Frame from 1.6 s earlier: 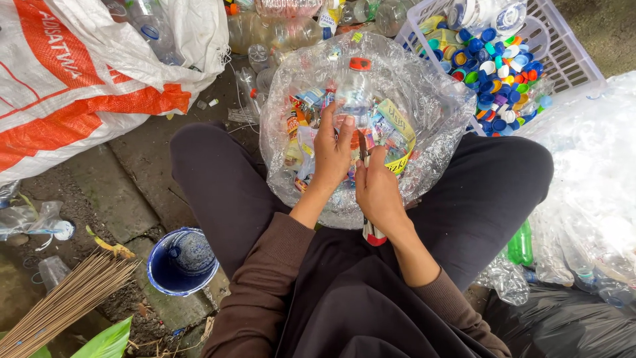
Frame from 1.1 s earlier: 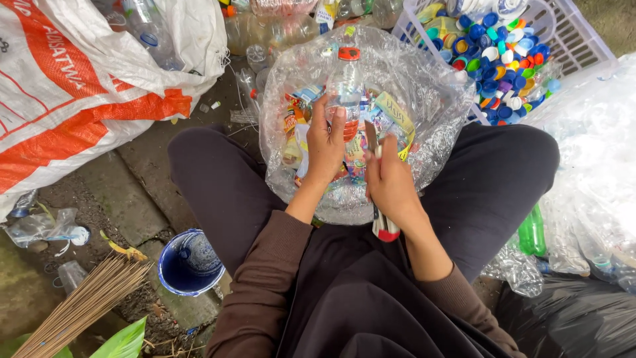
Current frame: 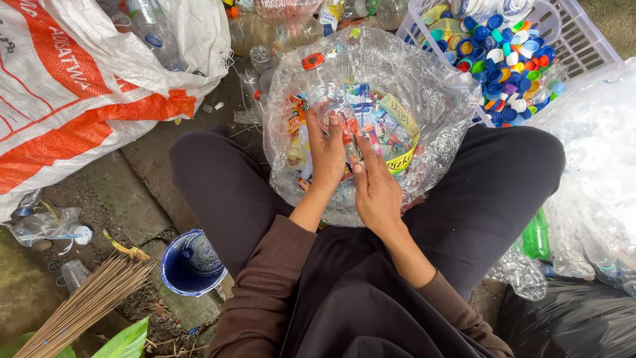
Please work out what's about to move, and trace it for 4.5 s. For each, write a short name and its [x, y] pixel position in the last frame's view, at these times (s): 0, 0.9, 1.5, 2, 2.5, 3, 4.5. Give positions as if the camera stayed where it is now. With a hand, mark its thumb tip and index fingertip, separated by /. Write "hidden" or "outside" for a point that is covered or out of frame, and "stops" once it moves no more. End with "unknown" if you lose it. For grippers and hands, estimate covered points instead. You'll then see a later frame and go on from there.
red and white utility knife: [383, 184] [401, 192] [430, 118] [429, 118] [533, 92] [397, 156] [396, 138]
clear ribbed plastic bottle: [328, 104] [314, 97] [373, 131] [364, 151] [352, 144] [343, 111] [359, 144]
red bottle cap: [313, 61] [304, 54] [355, 93] [395, 125] [439, 73] [483, 20] [483, 20]
red and pale blue bottle label: [343, 127] [375, 139] hidden hidden hidden hidden hidden
left hand: [334, 117]/[328, 100] [331, 104]/[315, 90] [372, 148]/[361, 114] [365, 164]/[357, 149] [342, 130]/[356, 141] [351, 132]/[339, 111] [366, 145]/[357, 123]
right hand: [361, 163]/[360, 132] [393, 153]/[391, 148] [401, 106]/[406, 107] [401, 134]/[398, 117] [540, 56]/[565, 39] [369, 151]/[371, 127] [367, 141]/[373, 133]

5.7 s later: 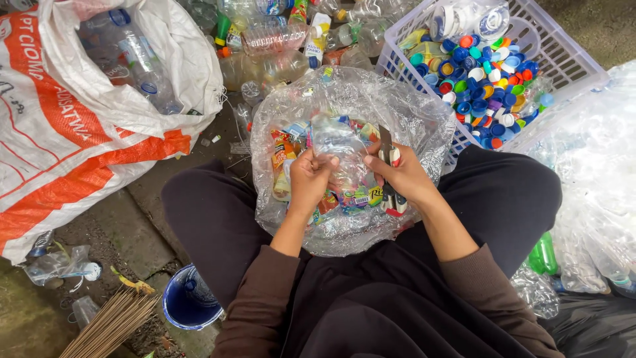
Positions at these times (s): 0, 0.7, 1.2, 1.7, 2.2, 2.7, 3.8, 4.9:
red and white utility knife: [391, 171] [582, 142] [480, 73] [452, 77] [471, 71] [446, 101] [431, 123] [449, 127]
clear Sprite bottle: [341, 37] [341, 37] [341, 37] [341, 37] [328, 23] [360, 143] [359, 175] [362, 179]
green bottle cap: hidden hidden hidden [360, 14] outside [414, 98] [397, 117] [407, 127]
green Sprite label with white backing: [349, 34] [349, 34] [349, 34] [349, 34] [333, 14] [361, 143] [360, 176] [361, 182]
left hand: [337, 161]/[333, 157] [278, 108]/[284, 96] [302, 26]/[293, 14] [320, 45]/[301, 32] [317, 69]/[304, 42] [341, 185]/[331, 135] [354, 203]/[360, 171] [351, 204]/[361, 170]
right hand: [365, 160]/[369, 163] outside [502, 52]/[506, 49] [470, 44]/[451, 49] [462, 45]/[457, 44] [424, 84]/[424, 93] [406, 124]/[394, 100] [427, 132]/[413, 111]

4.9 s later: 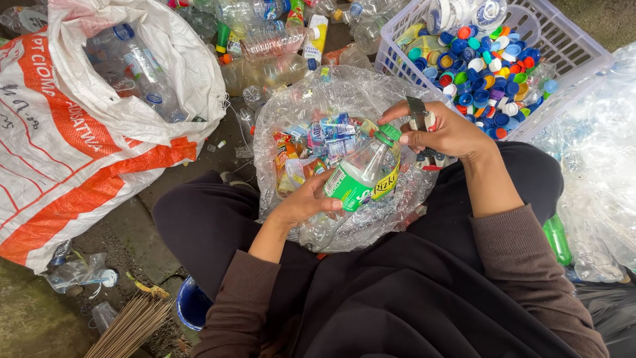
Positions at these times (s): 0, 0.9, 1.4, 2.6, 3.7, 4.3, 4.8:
red and white utility knife: [423, 134] [420, 136] [439, 124] [362, 199] [360, 203] [358, 195] [358, 201]
clear Sprite bottle: [350, 185] [350, 188] [347, 192] [321, 145] [315, 143] [311, 144] [304, 144]
green bottle cap: [389, 134] [389, 137] [414, 124] hidden hidden hidden hidden
green Sprite label with white backing: [348, 188] [347, 191] [352, 187] [323, 143] [316, 144] [311, 142] [303, 143]
left hand: [338, 210]/[348, 177] [337, 212]/[347, 178] [334, 192]/[350, 178] [314, 139]/[305, 121] [310, 139]/[296, 120] [304, 138]/[293, 119] [307, 145]/[294, 126]
right hand: [404, 139]/[389, 120] [401, 144]/[388, 124] [419, 130]/[411, 110] [337, 159]/[347, 156] [334, 161]/[341, 157] [338, 173]/[344, 169] [332, 176]/[339, 170]

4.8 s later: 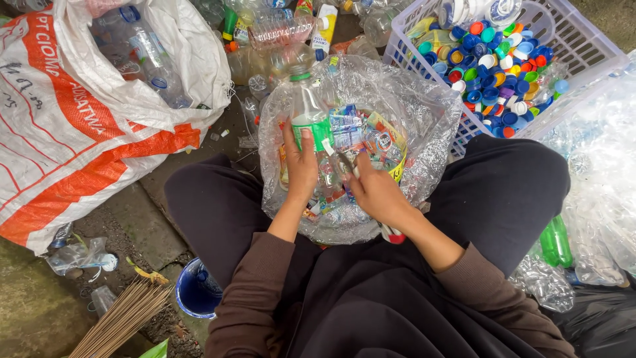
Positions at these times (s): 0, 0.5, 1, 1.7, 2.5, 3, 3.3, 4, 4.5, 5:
red and white utility knife: [366, 194] [362, 162] [382, 152] [390, 182] [362, 174] [367, 201] [369, 182] [367, 190] [370, 196] [366, 167]
clear Sprite bottle: [314, 134] [331, 135] [320, 133] [318, 131] [323, 138] [314, 139] [327, 139] [326, 136] [316, 129] [333, 136]
green Sprite label with white backing: [313, 133] [331, 136] [320, 133] [317, 128] [325, 139] [315, 139] [329, 140] [326, 134] [316, 128] [332, 136]
left hand: [317, 135]/[304, 116] [331, 133]/[313, 112] [308, 129]/[303, 111] [306, 123]/[296, 107] [306, 129]/[302, 110] [298, 127]/[295, 108] [311, 127]/[308, 108] [348, 146]/[309, 114] [334, 134]/[303, 113] [335, 141]/[316, 116]
right hand: [341, 167]/[348, 162] [352, 157]/[358, 155] [367, 146]/[370, 137] [347, 166]/[337, 137] [355, 140]/[353, 149] [346, 171]/[348, 172] [354, 147]/[355, 149] [358, 151]/[354, 161] [362, 153]/[356, 165] [354, 158]/[355, 128]

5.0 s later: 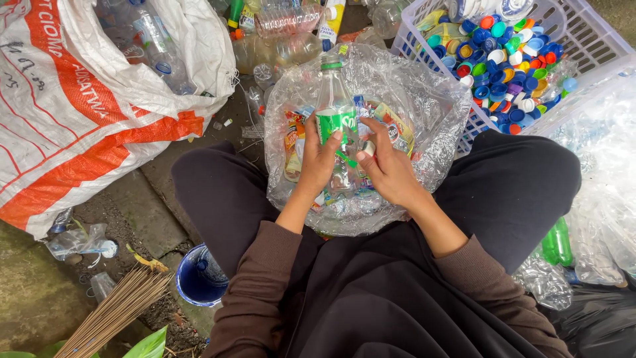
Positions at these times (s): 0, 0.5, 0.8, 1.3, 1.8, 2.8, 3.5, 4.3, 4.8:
red and white utility knife: [372, 159] [377, 166] [380, 177] [398, 161] [395, 154] [428, 133] [433, 152] [383, 173] [411, 159]
clear Sprite bottle: [338, 127] [334, 125] [333, 122] [336, 126] [350, 134] [339, 130] [333, 124] [328, 123] [326, 130]
green Sprite label with white backing: [337, 127] [335, 121] [333, 118] [359, 110] [361, 119] [388, 112] [386, 91] [354, 98] [368, 98]
left hand: [340, 133]/[322, 107] [342, 131]/[318, 104] [337, 128]/[314, 102] [330, 126]/[324, 106] [323, 120]/[328, 121] [342, 134]/[343, 125] [336, 134]/[317, 108] [338, 124]/[311, 107] [336, 131]/[311, 114]
right hand: [360, 150]/[362, 119] [364, 141]/[356, 112] [373, 136]/[362, 113] [398, 116]/[387, 95] [411, 117]/[389, 97] [459, 97]/[446, 73] [441, 98]/[438, 74] [368, 133]/[355, 117] [406, 100]/[400, 84]

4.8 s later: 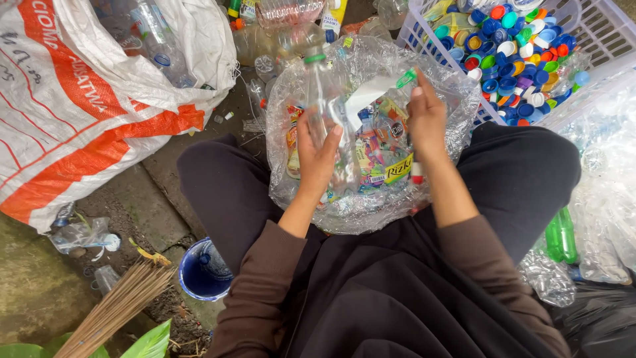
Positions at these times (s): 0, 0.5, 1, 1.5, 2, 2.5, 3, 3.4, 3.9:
red and white utility knife: [416, 154] [403, 169] [398, 167] [407, 166] [397, 182] [392, 180] [413, 161] [392, 172] [387, 169]
clear Sprite bottle: [330, 123] [326, 120] [338, 126] [326, 122] [323, 118] [322, 117] [313, 115] [337, 119] [337, 116]
green Sprite label with white backing: [376, 92] [368, 104] [370, 100] [377, 127] stops
left hand: [341, 125]/[314, 106] [347, 132]/[307, 109] [363, 147]/[328, 105] [321, 123]/[310, 98] [324, 122]/[309, 97] [323, 122]/[307, 96] [316, 116]/[294, 95] [348, 132]/[315, 99] [358, 136]/[315, 101]
right hand: [413, 93]/[407, 76] [385, 140]/[373, 115] [389, 116]/[379, 99] [387, 132]/[385, 131] [377, 150]/[358, 135] [376, 148]/[355, 135] [402, 135]/[385, 117] [376, 143]/[376, 120] [380, 129]/[366, 106]

